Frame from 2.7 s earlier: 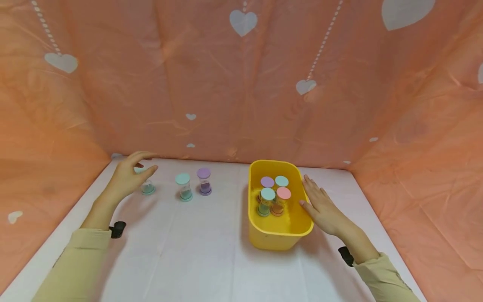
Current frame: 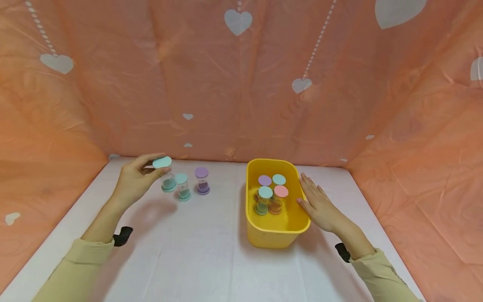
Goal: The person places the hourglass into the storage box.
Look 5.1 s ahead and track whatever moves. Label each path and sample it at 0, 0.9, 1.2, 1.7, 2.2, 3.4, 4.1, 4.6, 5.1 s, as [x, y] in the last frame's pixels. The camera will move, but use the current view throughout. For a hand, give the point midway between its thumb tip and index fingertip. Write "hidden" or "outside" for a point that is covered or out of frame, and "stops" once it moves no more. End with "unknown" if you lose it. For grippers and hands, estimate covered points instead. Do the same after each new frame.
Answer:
mint green hourglass: [166, 174] [237, 180] [256, 184] [277, 200] [281, 212] stops
left hand: [164, 163] [238, 169] [258, 177] [283, 197] [285, 212] [287, 210] [283, 199] [250, 178] [197, 166]

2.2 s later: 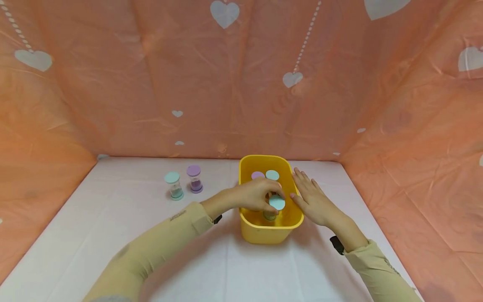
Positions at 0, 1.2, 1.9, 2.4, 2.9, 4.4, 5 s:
left hand: [278, 208] [280, 206] [276, 195] [242, 176] [188, 165] [172, 179] [173, 180]

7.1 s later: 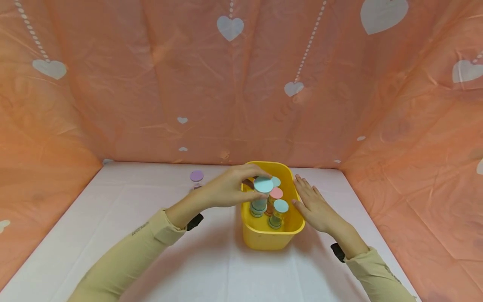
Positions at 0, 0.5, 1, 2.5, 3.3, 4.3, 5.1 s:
mint green hourglass: [261, 195] [265, 206] [264, 213] stops
left hand: [265, 190] [267, 204] [265, 211] [265, 208] [230, 177] [194, 173] [197, 177]

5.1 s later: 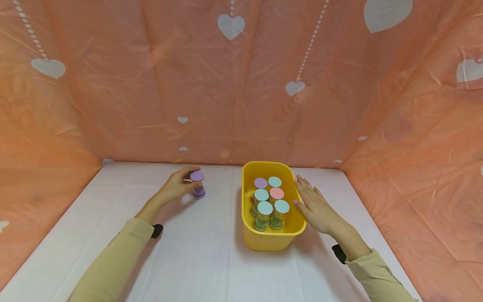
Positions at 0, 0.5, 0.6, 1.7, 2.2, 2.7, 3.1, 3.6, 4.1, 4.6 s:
purple hourglass: [198, 185] [198, 185] [199, 185] [222, 183] [251, 187] [275, 205] [278, 216] [276, 220] [276, 224] [276, 226]
left hand: [197, 177] [198, 177] [198, 177] [224, 173] [255, 180] [280, 202] [282, 216] [279, 221] [277, 227] [277, 227]

